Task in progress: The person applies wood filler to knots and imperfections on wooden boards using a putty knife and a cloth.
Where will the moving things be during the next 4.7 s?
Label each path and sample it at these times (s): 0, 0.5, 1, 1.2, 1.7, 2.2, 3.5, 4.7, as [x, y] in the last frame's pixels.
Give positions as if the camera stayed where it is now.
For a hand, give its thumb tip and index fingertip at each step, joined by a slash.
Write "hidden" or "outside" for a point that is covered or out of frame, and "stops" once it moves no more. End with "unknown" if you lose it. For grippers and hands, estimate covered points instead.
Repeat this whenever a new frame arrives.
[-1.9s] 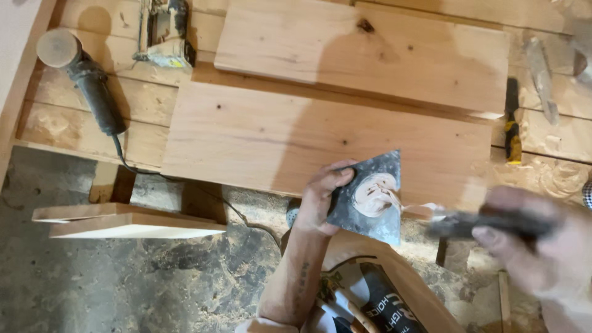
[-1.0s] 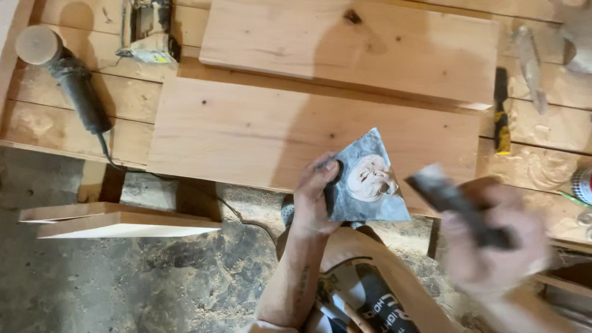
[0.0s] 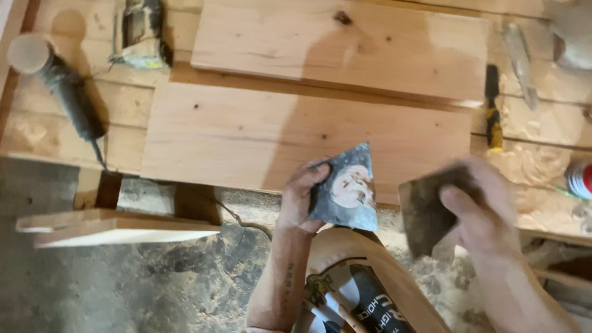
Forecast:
metal scraper plate with a blob of wood filler: [346, 190] [338, 187] [251, 211] [279, 202] [239, 151] [240, 149] [299, 155] [188, 160]
dark flat metal putty knife: [437, 208] [390, 231] [421, 229] [421, 224] [354, 160] [352, 183] [325, 179] [318, 173]
left hand: [324, 167]/[340, 159] [313, 167]/[331, 158] [238, 224]/[238, 197] [259, 211]/[267, 187] [220, 158]/[232, 141] [222, 145]/[241, 140] [288, 153]/[298, 156] [178, 165]/[181, 157]
right hand: [437, 193]/[438, 180] [394, 214]/[391, 206] [432, 231]/[418, 208] [434, 224]/[420, 202] [353, 162]/[351, 155] [344, 202]/[344, 184] [310, 191]/[318, 179] [318, 173]/[324, 172]

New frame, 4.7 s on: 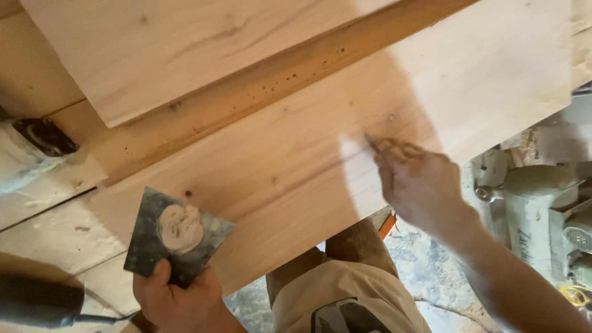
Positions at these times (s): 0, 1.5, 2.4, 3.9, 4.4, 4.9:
metal scraper plate with a blob of wood filler: [174, 236] [141, 283] [173, 258] outside outside outside
dark flat metal putty knife: [379, 148] [432, 115] [276, 182] outside outside outside
left hand: [169, 257]/[159, 240] [160, 275]/[137, 288] [188, 264]/[174, 275] outside outside outside
right hand: [385, 152]/[383, 139] [421, 129]/[416, 117] [277, 210]/[257, 189] outside outside outside

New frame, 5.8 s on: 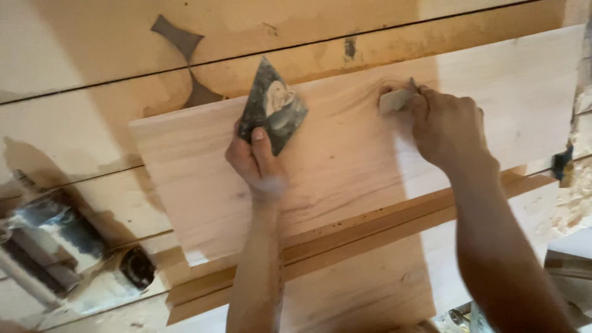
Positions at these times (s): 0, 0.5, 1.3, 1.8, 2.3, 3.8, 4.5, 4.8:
metal scraper plate with a blob of wood filler: [272, 109] [284, 112] [262, 107] [262, 112] [263, 108] [269, 110] [276, 109] [275, 109]
dark flat metal putty knife: [405, 100] [391, 109] [421, 93] [417, 92] [429, 108] [437, 101] [401, 118] [408, 131]
left hand: [257, 129]/[267, 119] [268, 130]/[274, 116] [246, 128]/[247, 116] [246, 130]/[247, 116] [248, 128]/[252, 117] [253, 133]/[262, 120] [260, 133]/[266, 114] [259, 133]/[265, 114]
right hand: [420, 96]/[419, 92] [383, 118]/[389, 121] [413, 132]/[409, 103] [406, 129]/[402, 108] [422, 135]/[422, 116] [435, 124]/[426, 112] [392, 131]/[396, 110] [389, 139]/[392, 121]

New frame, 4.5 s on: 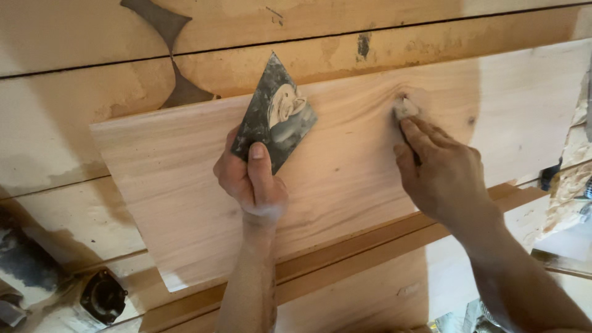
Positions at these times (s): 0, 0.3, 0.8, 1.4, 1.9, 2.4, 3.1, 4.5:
metal scraper plate with a blob of wood filler: [275, 116] [273, 115] [264, 114] [255, 112] [249, 117] [251, 118] [245, 120] [251, 119]
dark flat metal putty knife: [411, 130] [417, 145] [436, 145] [421, 91] [428, 101] [444, 88] [443, 109] [389, 150]
left hand: [254, 144]/[261, 119] [252, 143]/[260, 119] [243, 141]/[252, 122] [237, 140]/[240, 121] [230, 145]/[233, 131] [228, 144]/[230, 129] [226, 148]/[230, 134] [231, 147]/[241, 124]
right hand: [400, 144]/[405, 120] [396, 152]/[399, 132] [417, 169]/[413, 154] [410, 131]/[409, 110] [420, 135]/[413, 122] [431, 125]/[419, 105] [434, 142]/[416, 121] [385, 152]/[380, 140]

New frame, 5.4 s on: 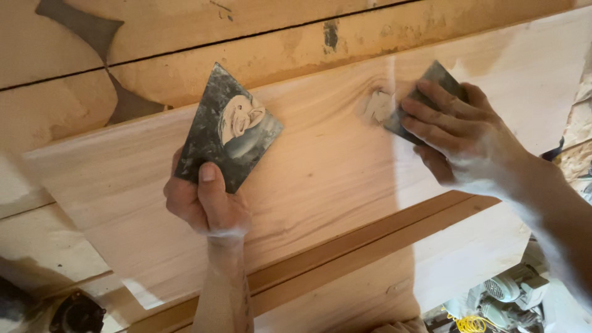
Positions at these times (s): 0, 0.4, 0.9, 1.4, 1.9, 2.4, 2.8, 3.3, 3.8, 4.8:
metal scraper plate with a blob of wood filler: [227, 130] [230, 130] [246, 127] [250, 130] [232, 116] [357, 215] [399, 268] [400, 296] [392, 309] outside
dark flat metal putty knife: [426, 106] [420, 127] [384, 134] [363, 139] [405, 172] [463, 216] [484, 309] outside outside [468, 325]
left hand: [208, 165]/[214, 137] [208, 162]/[214, 138] [221, 158]/[234, 133] [223, 157]/[236, 133] [206, 146]/[218, 129] [330, 219]/[336, 192] [371, 273]/[381, 246] [369, 303]/[379, 274] [361, 315]/[374, 287] outside
right hand: [418, 145]/[409, 123] [422, 140]/[422, 118] [370, 157]/[391, 126] [350, 166]/[378, 118] [422, 188]/[405, 156] [475, 238]/[462, 205] [478, 328]/[500, 300] outside outside [477, 322]/outside

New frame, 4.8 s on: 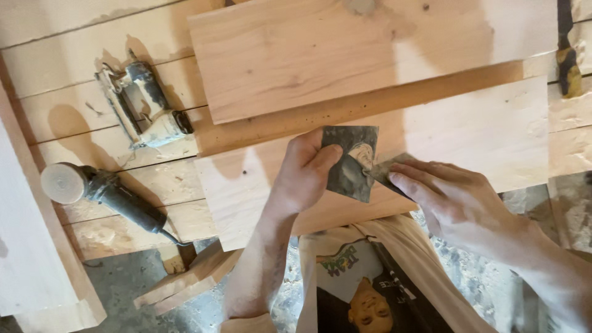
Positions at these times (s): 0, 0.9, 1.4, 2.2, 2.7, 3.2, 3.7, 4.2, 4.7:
metal scraper plate with a blob of wood filler: [350, 161] [258, 56] [262, 59] [256, 59] [257, 56] [261, 57] [261, 58] [260, 62] [267, 64]
dark flat metal putty knife: [403, 178] [390, 7] [364, 1] [379, 13] [381, 3] [353, 12] [373, 10] [379, 1] [364, 24]
left hand: [337, 148]/[349, 147] [250, 68]/[249, 59] [251, 70]/[255, 68] [246, 71]/[249, 67] [246, 69]/[251, 67] [251, 72]/[257, 72] [251, 72]/[255, 68] [250, 75]/[256, 76] [256, 77]/[260, 74]
right hand: [425, 196]/[393, 172] outside/[385, 0] [360, 26]/[353, 13] [375, 42]/[368, 27] [376, 21]/[368, 15] [353, 15]/[352, 5] [374, 37]/[363, 23] [375, 17]/[371, 13] [355, 36]/[367, 19]

